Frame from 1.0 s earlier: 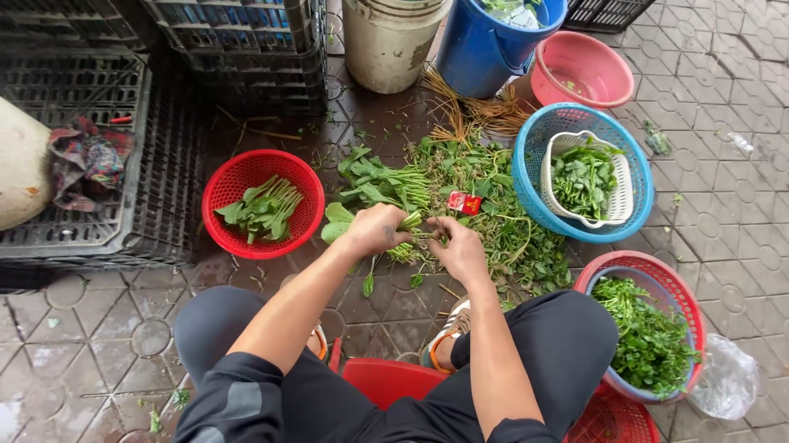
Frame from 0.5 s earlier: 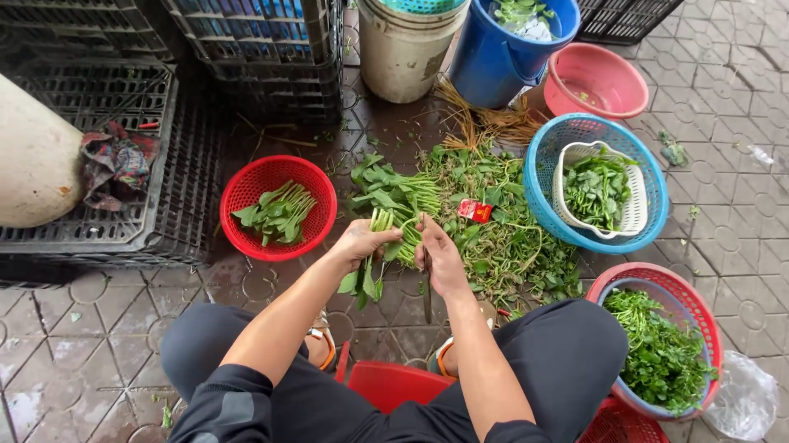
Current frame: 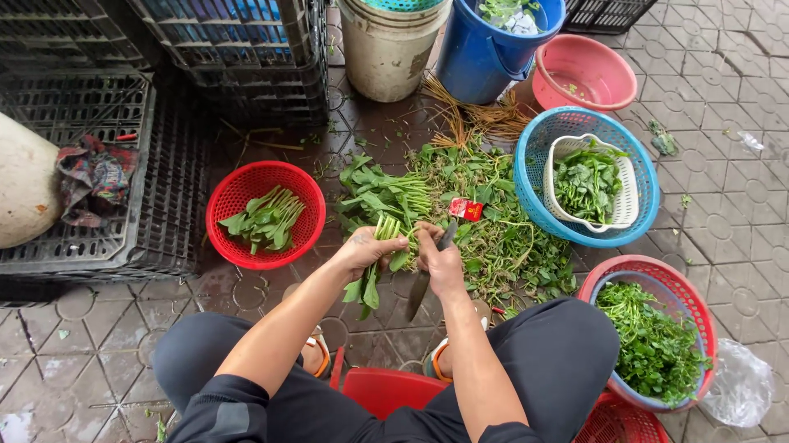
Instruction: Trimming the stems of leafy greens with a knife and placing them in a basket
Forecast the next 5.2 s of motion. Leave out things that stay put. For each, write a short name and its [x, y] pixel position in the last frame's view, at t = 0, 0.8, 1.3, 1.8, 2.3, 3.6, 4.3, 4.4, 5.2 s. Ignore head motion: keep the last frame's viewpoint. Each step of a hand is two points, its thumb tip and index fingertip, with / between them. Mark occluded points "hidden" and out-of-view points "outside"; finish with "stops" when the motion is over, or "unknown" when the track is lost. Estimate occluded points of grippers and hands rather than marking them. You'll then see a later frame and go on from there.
bunch of leafy greens: [375, 258] [353, 230] [308, 189] [298, 169] [336, 204] [380, 253] [381, 253] [383, 255] [281, 183]
dark-bladed knife: [425, 273] [475, 205] [463, 211] [453, 216] [445, 221] [425, 288] [424, 251] [423, 250] [434, 242]
left hand: [409, 242]/[402, 243] [384, 216]/[382, 210] [332, 163]/[340, 163] [326, 154]/[329, 149] [391, 207]/[394, 203] [409, 229]/[404, 226] [392, 219]/[403, 215] [394, 218]/[406, 214] [282, 142]/[303, 152]
right hand: [425, 227]/[419, 223] [469, 144]/[469, 157] [433, 199]/[437, 192] [421, 236]/[424, 238] [420, 230]/[418, 226] [417, 236]/[417, 234] [395, 236]/[393, 229] [396, 234]/[393, 227] [415, 259]/[418, 255]

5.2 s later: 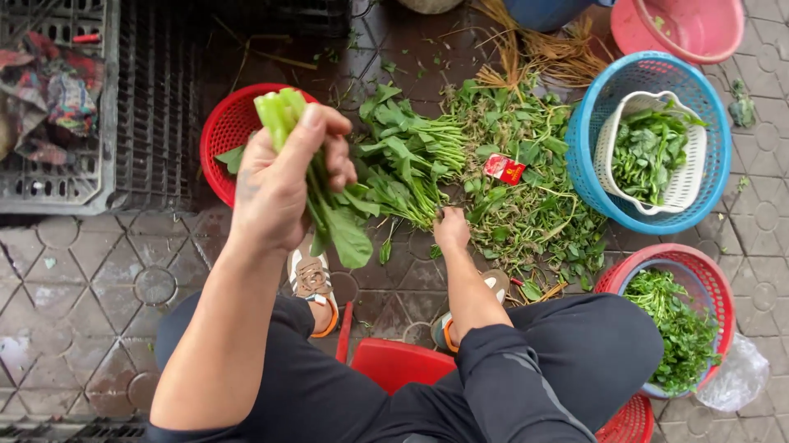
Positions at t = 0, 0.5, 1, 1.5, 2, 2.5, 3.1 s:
bunch of leafy greens: [311, 172] [355, 186] [392, 218] [401, 231] [407, 239] [405, 241] [410, 258]
dark-bladed knife: [477, 227] [478, 217] [488, 248] [457, 282] [453, 277] [449, 275] [474, 248]
single leafy green stem: hidden [427, 208] [446, 215] [447, 221] [438, 221] hidden hidden
left hand: [315, 112]/[344, 126] [429, 190]/[423, 187] [441, 221]/[437, 213] [447, 231]/[445, 221] [448, 215]/[440, 203] [429, 204]/[432, 198] [447, 231]/[448, 228]
right hand: [437, 220]/[440, 216] [450, 221]/[451, 211] [506, 224]/[471, 210] [474, 218]/[463, 210] [437, 229]/[447, 222] [423, 233]/[427, 226] [469, 225]/[457, 232]

